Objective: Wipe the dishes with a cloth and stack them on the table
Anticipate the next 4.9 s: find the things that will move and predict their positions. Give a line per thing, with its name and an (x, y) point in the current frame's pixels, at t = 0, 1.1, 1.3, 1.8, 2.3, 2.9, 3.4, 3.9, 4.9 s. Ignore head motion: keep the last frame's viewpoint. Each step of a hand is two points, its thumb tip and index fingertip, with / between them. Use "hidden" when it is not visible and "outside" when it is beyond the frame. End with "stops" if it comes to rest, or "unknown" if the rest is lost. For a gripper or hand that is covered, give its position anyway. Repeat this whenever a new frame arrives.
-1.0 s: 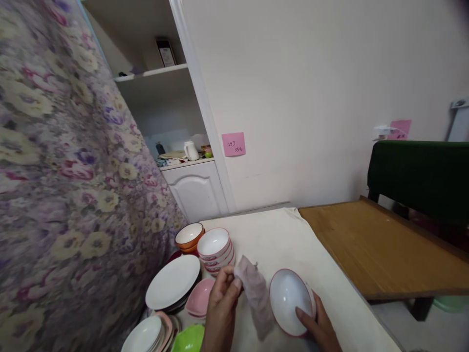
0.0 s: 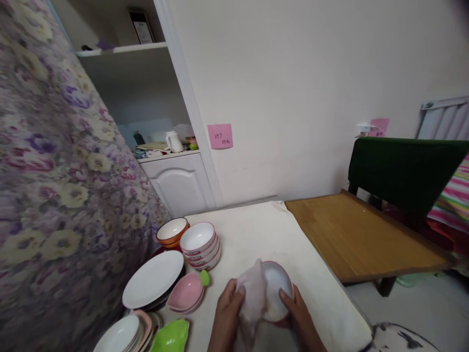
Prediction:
thin pale wiping cloth: (251, 296) (252, 296) (252, 296) (249, 292) (252, 297) (255, 298) (257, 300) (258, 302) (259, 305)
right hand: (280, 288)/(280, 283) (279, 291)/(280, 282) (279, 293)/(280, 281) (273, 298)/(279, 277) (277, 293)/(279, 281) (281, 286)/(281, 276) stops

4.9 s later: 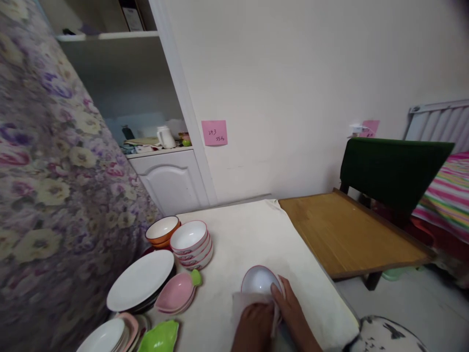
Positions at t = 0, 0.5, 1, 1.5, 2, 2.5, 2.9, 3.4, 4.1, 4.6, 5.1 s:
left hand: (268, 327)/(277, 311) (262, 328)/(274, 308) (266, 325)/(276, 312) (262, 320)/(272, 311) (261, 321)/(271, 312) (261, 326)/(271, 314) (266, 329)/(274, 306) (268, 334)/(274, 313) (275, 337)/(277, 302) (270, 332)/(274, 304) (262, 322)/(266, 304)

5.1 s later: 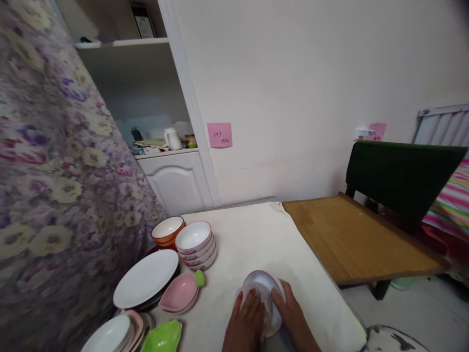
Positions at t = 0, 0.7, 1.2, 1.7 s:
thin pale wiping cloth: (256, 298) (248, 310) (221, 294) (257, 307)
left hand: (264, 326)/(268, 308) (271, 340)/(275, 325) (218, 289)/(214, 288) (250, 304)/(247, 292)
right hand: (274, 290)/(273, 282) (276, 290)/(274, 280) (283, 284)/(281, 281) (284, 290)/(277, 285)

